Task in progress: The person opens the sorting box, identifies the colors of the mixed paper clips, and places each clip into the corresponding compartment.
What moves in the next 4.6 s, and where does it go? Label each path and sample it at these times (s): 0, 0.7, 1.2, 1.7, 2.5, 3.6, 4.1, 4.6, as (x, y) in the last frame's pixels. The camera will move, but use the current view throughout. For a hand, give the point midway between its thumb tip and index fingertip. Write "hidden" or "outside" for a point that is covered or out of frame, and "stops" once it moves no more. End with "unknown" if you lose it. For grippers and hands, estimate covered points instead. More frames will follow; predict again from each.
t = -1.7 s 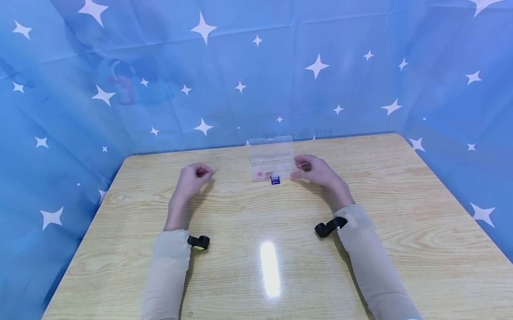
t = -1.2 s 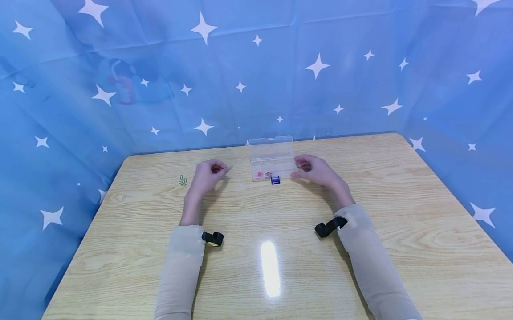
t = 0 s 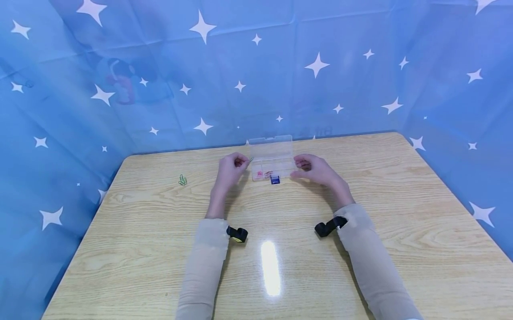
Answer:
left hand: (254, 161) (260, 163) (260, 164) (251, 167) (226, 171) (190, 178) (186, 182) (186, 186)

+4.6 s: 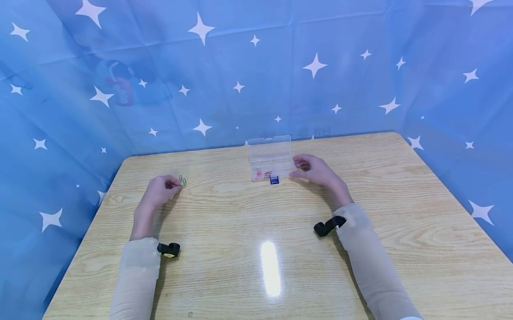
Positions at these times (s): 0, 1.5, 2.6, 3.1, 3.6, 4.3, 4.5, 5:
green paper clip: (181, 185) (201, 178) (230, 169) (242, 164) (253, 161) (257, 169) stops
left hand: (186, 187) (204, 180) (235, 169) (246, 165) (256, 163) stops

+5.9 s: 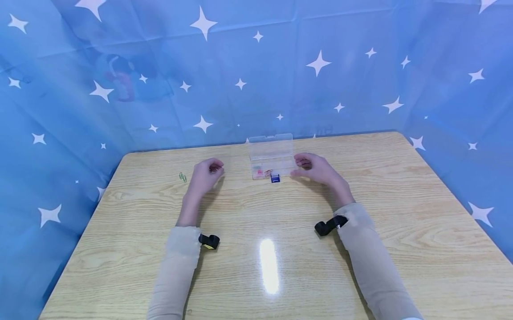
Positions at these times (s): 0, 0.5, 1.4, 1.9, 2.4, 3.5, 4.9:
green paper clip: (184, 179) hidden hidden (187, 179) (190, 178) (197, 176) (235, 165)
left hand: (228, 167) (208, 169) (191, 176) (192, 177) (193, 178) (200, 178) (238, 167)

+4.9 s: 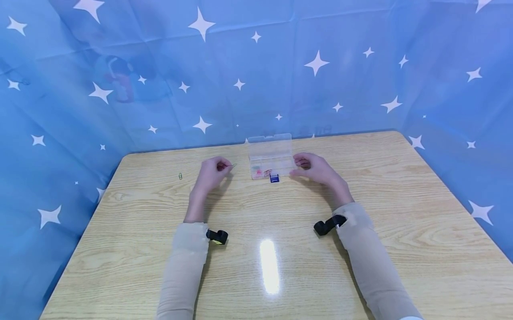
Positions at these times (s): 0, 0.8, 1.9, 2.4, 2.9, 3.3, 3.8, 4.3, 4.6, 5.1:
green paper clip: (234, 165) (251, 160) (258, 166) hidden hidden hidden hidden hidden hidden hidden
left hand: (237, 167) (254, 162) (260, 162) (254, 161) (239, 162) (226, 163) (208, 165) (194, 167) (186, 169) (184, 172)

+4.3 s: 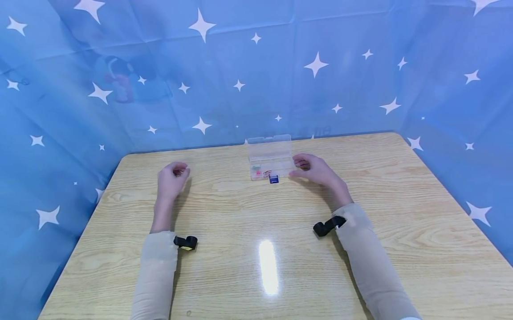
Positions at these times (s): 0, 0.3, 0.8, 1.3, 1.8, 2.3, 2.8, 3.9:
green paper clip: hidden hidden (180, 177) (179, 175) (183, 176) (190, 173) (201, 168) (233, 162)
left hand: (193, 168) (186, 169) (184, 173) (183, 176) (187, 177) (193, 175) (205, 170) (237, 163)

